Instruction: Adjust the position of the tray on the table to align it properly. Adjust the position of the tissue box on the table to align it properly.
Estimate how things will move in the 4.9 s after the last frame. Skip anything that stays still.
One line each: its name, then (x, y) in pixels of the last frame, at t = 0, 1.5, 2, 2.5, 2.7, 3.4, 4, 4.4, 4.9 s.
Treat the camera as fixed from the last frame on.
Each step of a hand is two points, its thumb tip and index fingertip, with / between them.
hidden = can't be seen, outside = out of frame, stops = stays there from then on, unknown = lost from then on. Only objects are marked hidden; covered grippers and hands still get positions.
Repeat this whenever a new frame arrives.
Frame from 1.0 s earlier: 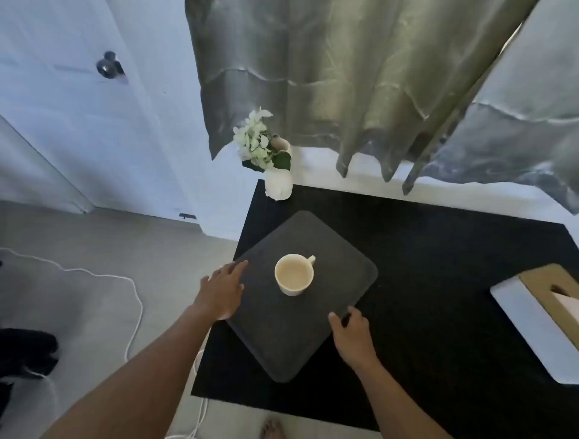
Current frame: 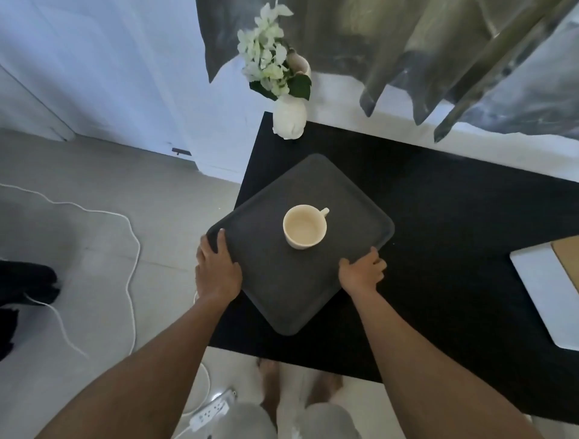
dark gray tray with cream cup: (300, 241) (356, 230) (381, 211) (381, 196) (378, 191) (373, 183) stops
left hand: (235, 263)/(219, 231) (284, 226)/(275, 216) (317, 190)/(308, 180) (326, 172)/(318, 167) (326, 168)/(315, 158) (321, 160)/(311, 149) (327, 157)/(317, 150) (357, 131)/(356, 132) (540, 174)/(538, 178)
right hand: (344, 260)/(375, 248) (435, 239)/(433, 242) (460, 242)/(452, 243) (455, 234)/(453, 230) (453, 230)/(450, 225) (445, 222)/(445, 218) (443, 219)/(452, 215) (485, 208)/(473, 209) outside

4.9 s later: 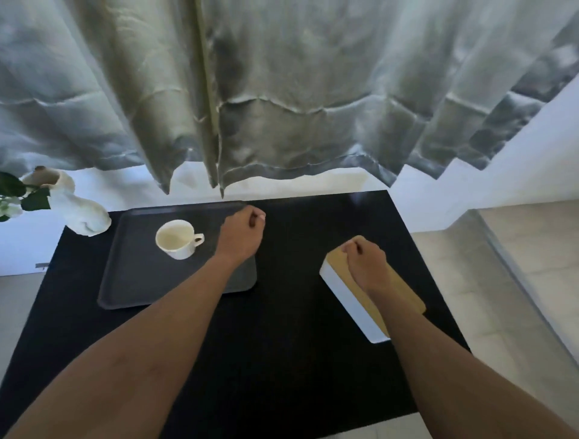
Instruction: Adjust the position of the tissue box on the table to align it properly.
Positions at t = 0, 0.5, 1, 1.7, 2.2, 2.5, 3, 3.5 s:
white tissue box with wooden lid: (370, 290) (370, 290) (371, 286) (367, 282) (333, 256) (323, 243) (313, 222) (307, 207)
left hand: (258, 215)/(264, 217) (358, 252)/(350, 241) (352, 255)/(338, 243) (337, 252)/(331, 249) (300, 252)/(290, 250) (289, 240)/(281, 239) (281, 222)/(274, 224) (278, 206)/(271, 209)
right hand: (352, 244)/(346, 255) (447, 310)/(442, 316) (405, 318)/(412, 332) (403, 307)/(396, 312) (374, 259)/(371, 263) (361, 242)/(361, 246) (342, 223)/(349, 223) (335, 205)/(339, 207)

